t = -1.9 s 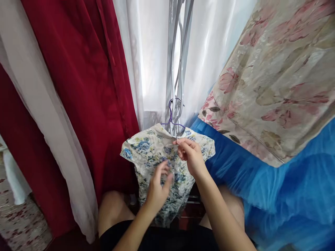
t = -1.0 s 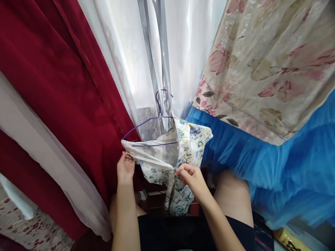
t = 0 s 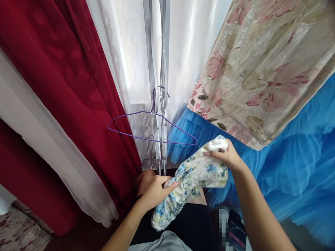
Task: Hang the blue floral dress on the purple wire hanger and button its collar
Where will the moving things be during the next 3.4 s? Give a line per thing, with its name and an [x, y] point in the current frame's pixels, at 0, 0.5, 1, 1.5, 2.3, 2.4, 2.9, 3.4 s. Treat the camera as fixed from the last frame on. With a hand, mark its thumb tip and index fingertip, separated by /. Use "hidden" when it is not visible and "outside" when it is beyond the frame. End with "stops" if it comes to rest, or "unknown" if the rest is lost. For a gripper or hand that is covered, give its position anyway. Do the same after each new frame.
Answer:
blue floral dress: [189, 178] [165, 162] [156, 158] [161, 158] [158, 155] [155, 153] [99, 208] [113, 206]
purple wire hanger: [153, 125] [153, 125] [153, 125] [153, 117] [144, 102] [135, 102] [66, 161] [90, 174]
left hand: [181, 187]/[176, 194] [154, 165]/[149, 173] [111, 139]/[111, 138] [129, 118]/[124, 127] [126, 110]/[119, 123] [125, 112]/[117, 123] [99, 110]/[118, 127] [138, 122]/[150, 142]
right hand: [202, 160]/[207, 158] [169, 121]/[170, 122] [172, 123]/[170, 125] [188, 126]/[184, 133] [203, 97]/[201, 113] [198, 94]/[196, 110] [144, 196]/[141, 179] [164, 146]/[166, 152]

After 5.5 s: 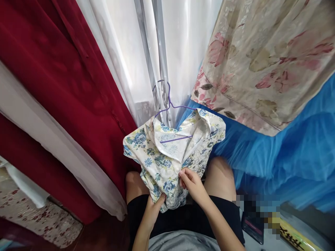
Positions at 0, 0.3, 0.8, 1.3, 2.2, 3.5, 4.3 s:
blue floral dress: [170, 160] [173, 160] [178, 151] [171, 152] [178, 154] [195, 186] [197, 185]
left hand: [166, 192]/[163, 184] [165, 189]/[158, 185] [183, 175]/[182, 176] [183, 179]/[184, 183] [179, 121]/[182, 120] [195, 165]/[199, 166] [174, 202]/[177, 199]
right hand: [179, 171]/[182, 181] [182, 175]/[183, 185] [181, 173]/[184, 182] [183, 156]/[181, 163] [181, 124]/[181, 131] [203, 163]/[187, 174] [199, 172]/[199, 169]

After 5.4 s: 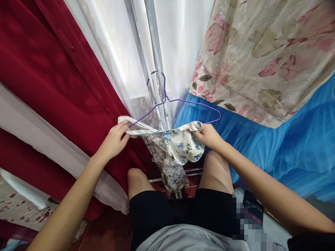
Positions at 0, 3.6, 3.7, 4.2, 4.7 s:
blue floral dress: [172, 150] [156, 160] [154, 162] [162, 151] [163, 149]
right hand: [192, 131]/[195, 135] [172, 167]/[177, 174] [171, 168]/[176, 175] [167, 175]/[170, 183] [152, 118]/[155, 126]

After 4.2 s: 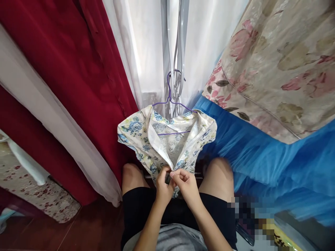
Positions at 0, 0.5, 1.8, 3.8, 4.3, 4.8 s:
blue floral dress: [167, 148] [170, 146] [179, 160] [176, 154] [171, 142] [167, 140]
purple wire hanger: [170, 113] [170, 113] [170, 113] [170, 113] [170, 113] [165, 105]
left hand: [174, 175]/[173, 172] [174, 172]/[173, 176] [147, 141]/[149, 144] [140, 155]/[137, 155] [128, 122]/[129, 118] [131, 116]/[135, 111]
right hand: [171, 173]/[173, 180] [167, 113]/[168, 122] [186, 159]/[187, 166] [194, 116]/[193, 120] [191, 117]/[186, 119] [190, 118]/[186, 116]

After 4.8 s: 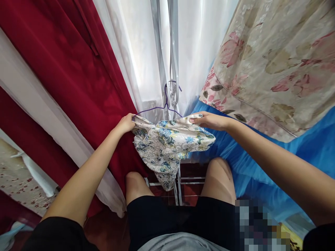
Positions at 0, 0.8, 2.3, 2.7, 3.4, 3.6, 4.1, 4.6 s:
blue floral dress: [169, 145] [179, 149] [186, 150] [182, 148] [181, 145] [169, 167] [123, 201] [177, 146]
purple wire hanger: [165, 112] [166, 113] [171, 109] [165, 105] [146, 117] [137, 138] [139, 158] [192, 106]
left hand: [133, 124]/[137, 119] [145, 112]/[142, 107] [131, 136]/[137, 139] [128, 146]/[126, 157] [138, 135]/[135, 126] [135, 129]/[142, 136] [173, 123]/[178, 126] [136, 140]/[154, 140]
right hand: [189, 123]/[185, 121] [194, 121]/[193, 126] [232, 105]/[227, 111] [222, 93]/[220, 101] [211, 96]/[214, 112] [191, 217]/[183, 192] [184, 169]/[177, 138] [214, 136]/[221, 106]

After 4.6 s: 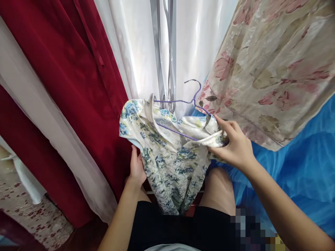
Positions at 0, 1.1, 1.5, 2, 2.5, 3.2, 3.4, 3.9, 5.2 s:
blue floral dress: [174, 152] [169, 165] [176, 155] [175, 155] [178, 159] [180, 152] [186, 161] [195, 188] [166, 164]
purple wire hanger: [188, 114] [178, 125] stops
left hand: [134, 145]/[152, 146] [167, 193]/[163, 184] [180, 185]/[176, 180] [178, 185]/[182, 184] [176, 134]/[180, 127] [126, 138]/[127, 142] [152, 154]/[151, 155] [193, 165]/[197, 169] [134, 136]/[139, 133]
right hand: [209, 142]/[214, 115] [181, 171]/[181, 177] [183, 177]/[183, 184] [183, 127]/[181, 133] [184, 128]/[183, 133] [177, 148]/[181, 155] [202, 149]/[202, 155] [197, 164]/[184, 175] [191, 141]/[189, 141]

